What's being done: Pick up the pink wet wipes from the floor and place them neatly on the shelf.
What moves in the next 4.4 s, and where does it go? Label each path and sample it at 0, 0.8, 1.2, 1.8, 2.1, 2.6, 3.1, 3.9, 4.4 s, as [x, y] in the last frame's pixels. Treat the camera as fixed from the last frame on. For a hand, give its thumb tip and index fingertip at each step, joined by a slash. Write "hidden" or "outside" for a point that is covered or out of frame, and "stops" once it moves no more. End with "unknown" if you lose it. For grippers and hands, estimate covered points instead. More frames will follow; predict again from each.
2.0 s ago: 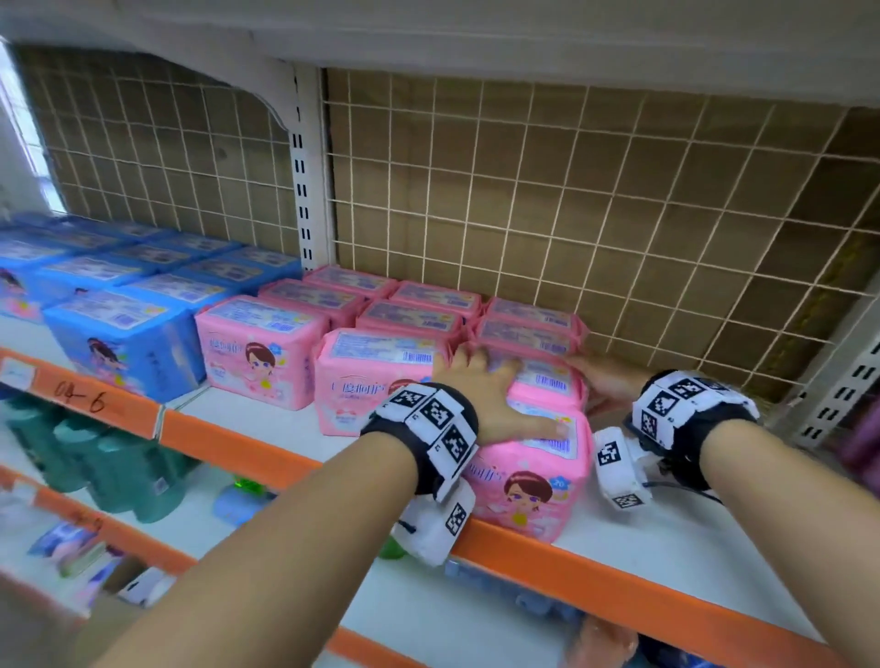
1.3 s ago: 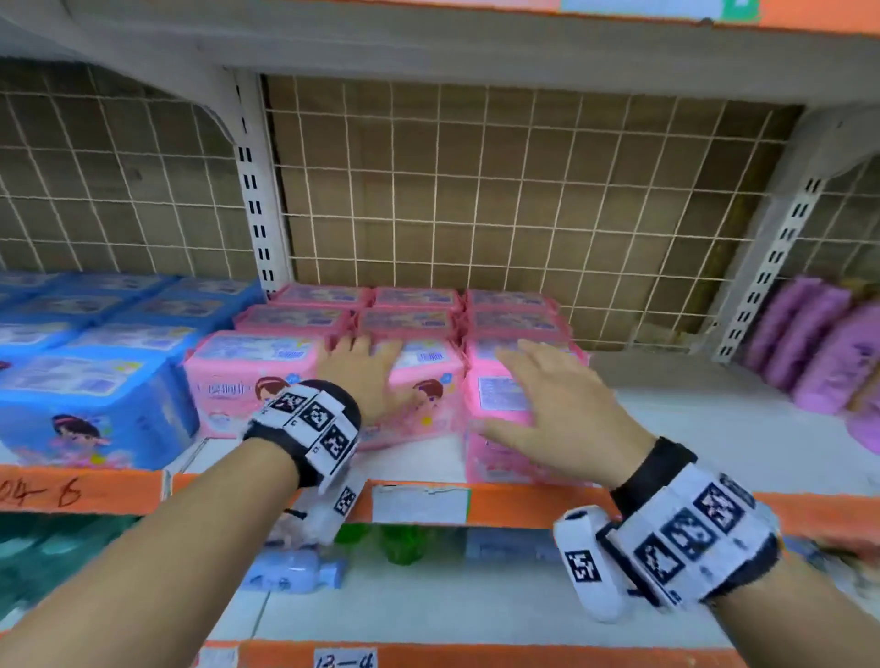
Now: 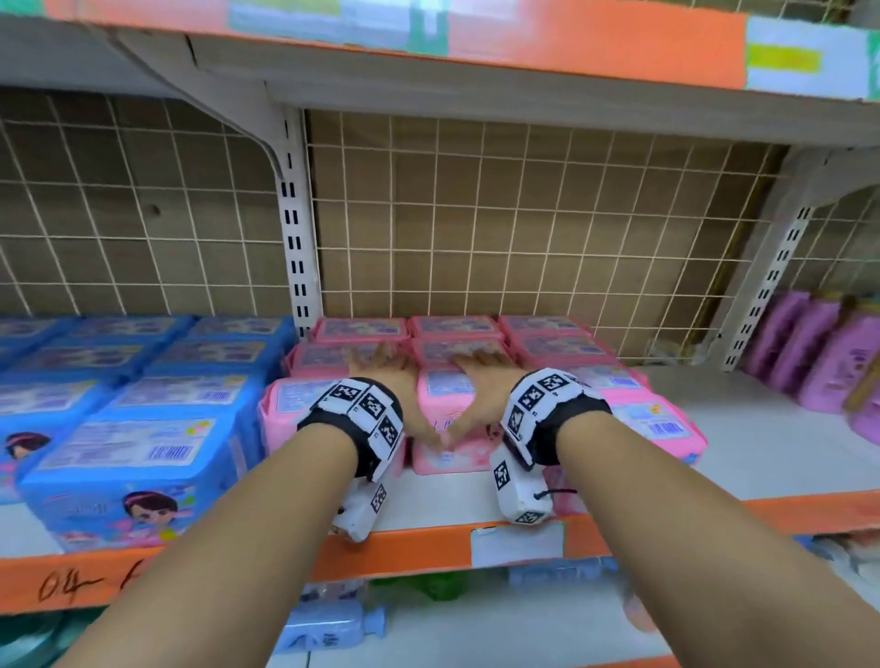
pink wet wipes pack: [643, 443] [643, 443] [643, 443] [643, 443] [643, 443] [641, 455] [622, 454] [590, 454] [585, 459]
pink wet wipes pack: [457, 417] [470, 415] [483, 411] stops
pink wet wipes pack: [303, 410] [303, 410] [361, 430] [370, 433] [373, 430] [349, 424] stops
left hand: [443, 446]/[416, 352] [455, 426]/[425, 346] [362, 377]/[313, 350] [395, 386]/[354, 363] [392, 380]/[352, 362] [603, 427]/[560, 379] [627, 434]/[570, 381] [642, 446]/[574, 382] [646, 445]/[574, 382]
right hand: [441, 450]/[447, 355] [461, 440]/[465, 350] [370, 454]/[383, 356] [366, 438]/[396, 377] [380, 414]/[401, 355] [643, 428]/[640, 394] [647, 396]/[629, 365] [618, 373]/[592, 381] [616, 327]/[593, 355]

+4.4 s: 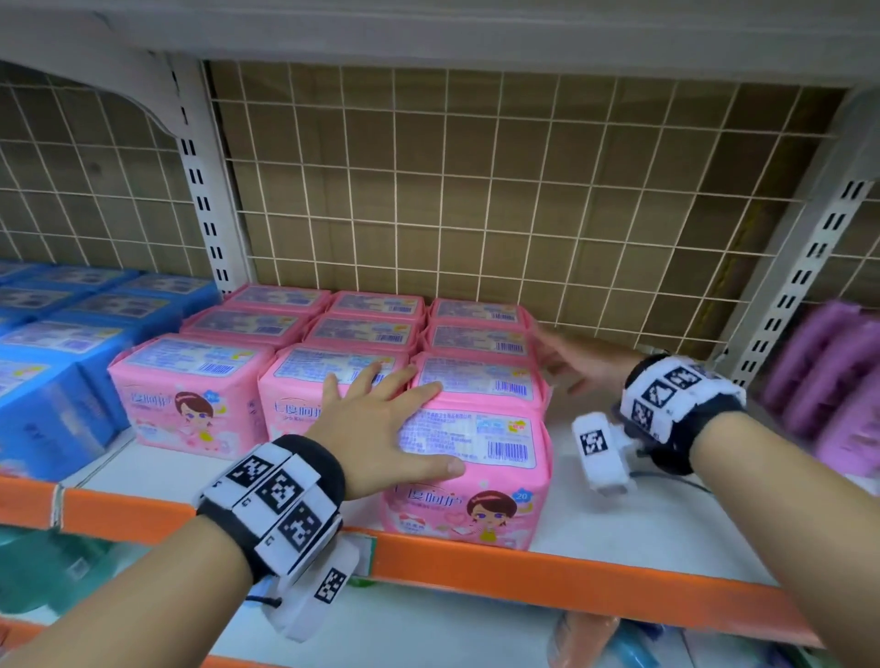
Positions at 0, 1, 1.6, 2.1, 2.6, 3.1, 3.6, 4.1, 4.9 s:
pink wet wipes pack: [467, 472] [469, 469] [426, 477] [375, 465] stops
left hand: [456, 469]/[444, 381] [453, 463]/[441, 379] [275, 422]/[283, 349] [66, 433]/[69, 347] outside outside outside outside outside
right hand: [518, 322]/[513, 354] [494, 406]/[489, 350] [383, 487]/[381, 380] [135, 416]/[176, 350] outside outside outside outside outside

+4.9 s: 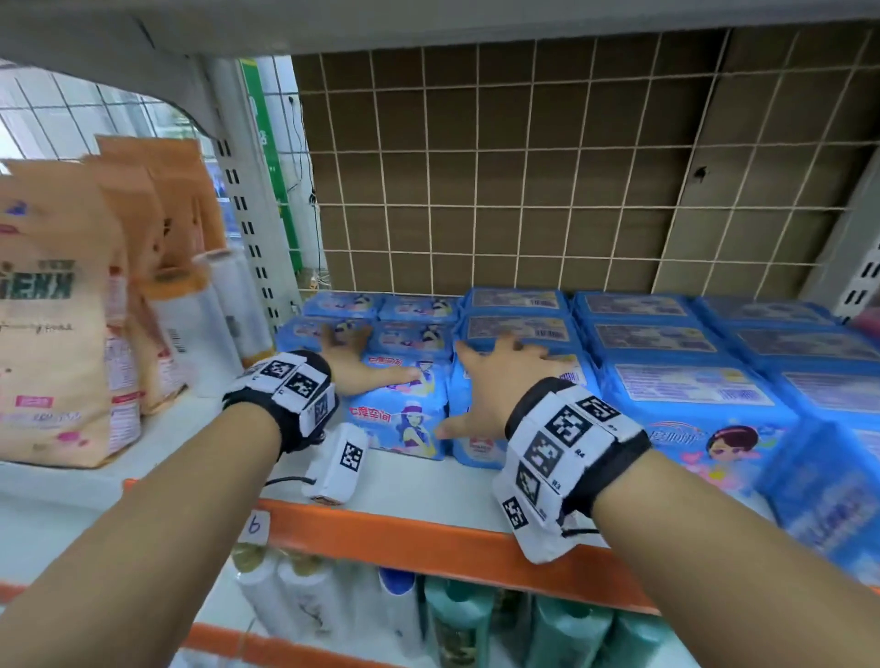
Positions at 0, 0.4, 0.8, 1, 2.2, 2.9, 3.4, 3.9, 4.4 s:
left hand: [423, 373]/[376, 327] [418, 370]/[389, 335] [405, 371]/[368, 325] [404, 372]/[369, 328] [632, 452]/[649, 345] outside/[878, 418] outside outside outside
right hand: [433, 434]/[459, 341] [417, 412]/[434, 339] [435, 382]/[444, 339] [431, 390]/[449, 339] [718, 444]/[767, 358] [831, 527]/[866, 475] outside outside outside

